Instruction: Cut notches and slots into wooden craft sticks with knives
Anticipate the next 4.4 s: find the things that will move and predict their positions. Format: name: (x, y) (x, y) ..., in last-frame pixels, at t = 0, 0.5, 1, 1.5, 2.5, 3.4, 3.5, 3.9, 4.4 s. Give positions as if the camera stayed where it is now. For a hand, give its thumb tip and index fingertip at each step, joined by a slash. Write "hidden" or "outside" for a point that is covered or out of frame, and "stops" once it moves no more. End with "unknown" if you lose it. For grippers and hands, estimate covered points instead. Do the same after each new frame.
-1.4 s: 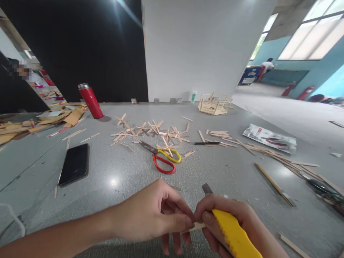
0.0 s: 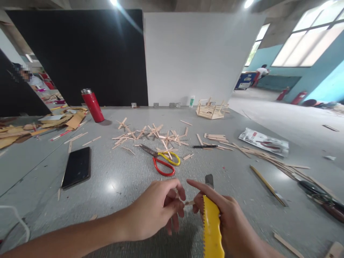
yellow utility knife: (212, 224) (203, 216) (246, 167) (255, 176) stops
black pen: (205, 146) (205, 146) (205, 146) (205, 146) (205, 146) (207, 189) (204, 201) (209, 195) (204, 194)
wooden craft stick: (188, 203) (184, 201) hidden hidden (185, 203) (179, 205) (180, 202) (176, 202) (172, 201)
left hand: (185, 204)/(183, 203) (182, 204)/(181, 196) (173, 185)/(179, 185) (172, 187)/(179, 189) (189, 224)/(186, 210) (175, 214)/(176, 216) (171, 207)/(174, 213) (184, 234)/(181, 227) (178, 227)/(179, 211)
right hand: (197, 208)/(185, 183) (194, 201)/(189, 204) (243, 153)/(244, 146) unknown

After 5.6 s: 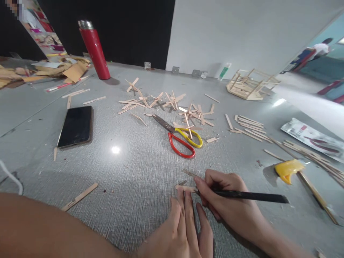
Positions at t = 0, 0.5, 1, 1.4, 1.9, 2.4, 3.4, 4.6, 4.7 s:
left hand: (197, 226)/(198, 206) (192, 225)/(198, 206) (194, 223)/(199, 204) (196, 225)/(199, 203) (193, 221)/(199, 200) (195, 222)/(200, 200) (195, 223)/(201, 199) stops

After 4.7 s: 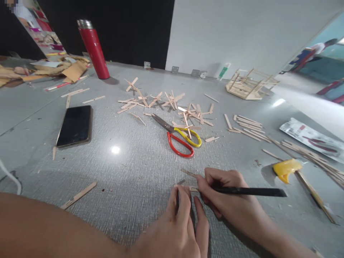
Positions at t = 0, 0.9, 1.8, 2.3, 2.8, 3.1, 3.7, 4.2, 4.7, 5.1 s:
yellow utility knife: (299, 180) (299, 180) (299, 180) (299, 180) (299, 180) (299, 180) (299, 180) (299, 180) (299, 180) (278, 174)
black pen: (242, 191) (242, 189) (237, 190) (237, 189) (239, 187) (240, 189) (243, 184) (275, 191) (225, 172) (225, 172)
wooden craft stick: (191, 188) (191, 188) (191, 189) (191, 188) (192, 189) (192, 189) (193, 189) (204, 193) (213, 233) (151, 217)
left hand: (192, 223)/(198, 199) (186, 221)/(197, 199) (194, 221)/(198, 199) (194, 224)/(197, 199) (193, 221)/(198, 198) (194, 222)/(199, 199) (194, 222)/(198, 199) (201, 224)/(201, 206) (197, 211)/(192, 218) (182, 220)/(188, 217)
right hand: (195, 176)/(214, 199) (196, 177)/(216, 199) (189, 176)/(209, 198) (192, 176)/(212, 197) (196, 176)/(217, 196) (197, 177)/(217, 198) (196, 177)/(215, 196) (232, 158)/(233, 165) (263, 162)/(244, 145) (278, 169)/(280, 160)

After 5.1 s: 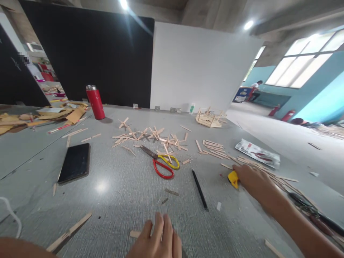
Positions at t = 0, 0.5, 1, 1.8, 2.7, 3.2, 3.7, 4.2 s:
yellow utility knife: (239, 183) (231, 165) (233, 181) (240, 178) (232, 208) (230, 210) (230, 209) (227, 175)
wooden craft stick: (141, 234) (157, 238) (166, 205) (174, 204) (182, 195) stops
left hand: (166, 231)/(171, 228) (151, 257)/(150, 230) (162, 186)/(160, 193) (138, 209)/(177, 210) (188, 244)/(194, 201) (191, 243)/(192, 205) (189, 245)/(192, 206) (190, 246)/(193, 208)
right hand: (234, 178)/(234, 171) (229, 163)/(229, 154) (216, 169)/(221, 168) (206, 169)/(202, 177) (187, 192)/(195, 203) (187, 189)/(193, 203) (188, 189)/(192, 191) (204, 171)/(201, 172)

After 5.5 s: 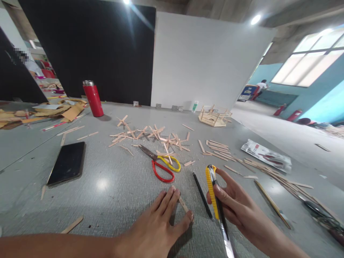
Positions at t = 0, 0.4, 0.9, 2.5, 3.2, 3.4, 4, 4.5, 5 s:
yellow utility knife: (215, 198) (212, 198) (212, 207) hidden (222, 200) (223, 201) (221, 204) (220, 203) (234, 193)
right hand: (213, 183)/(209, 169) (212, 185)/(206, 191) (210, 186)/(203, 189) unknown

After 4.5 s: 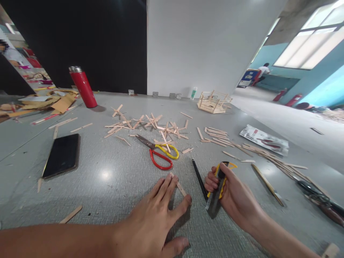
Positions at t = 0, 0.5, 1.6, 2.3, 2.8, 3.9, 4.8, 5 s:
yellow utility knife: (219, 186) (232, 176) (225, 195) (225, 194) (224, 194) stops
left hand: (182, 245)/(191, 198) (184, 245)/(191, 198) (188, 243)/(194, 196) (189, 240)/(191, 191) (189, 241)/(191, 192) (191, 243)/(188, 189) stops
right hand: (215, 161)/(217, 175) (221, 158)/(215, 162) (193, 179)/(189, 184) (187, 181)/(185, 185) (186, 181)/(184, 184) (180, 178)/(191, 189) stops

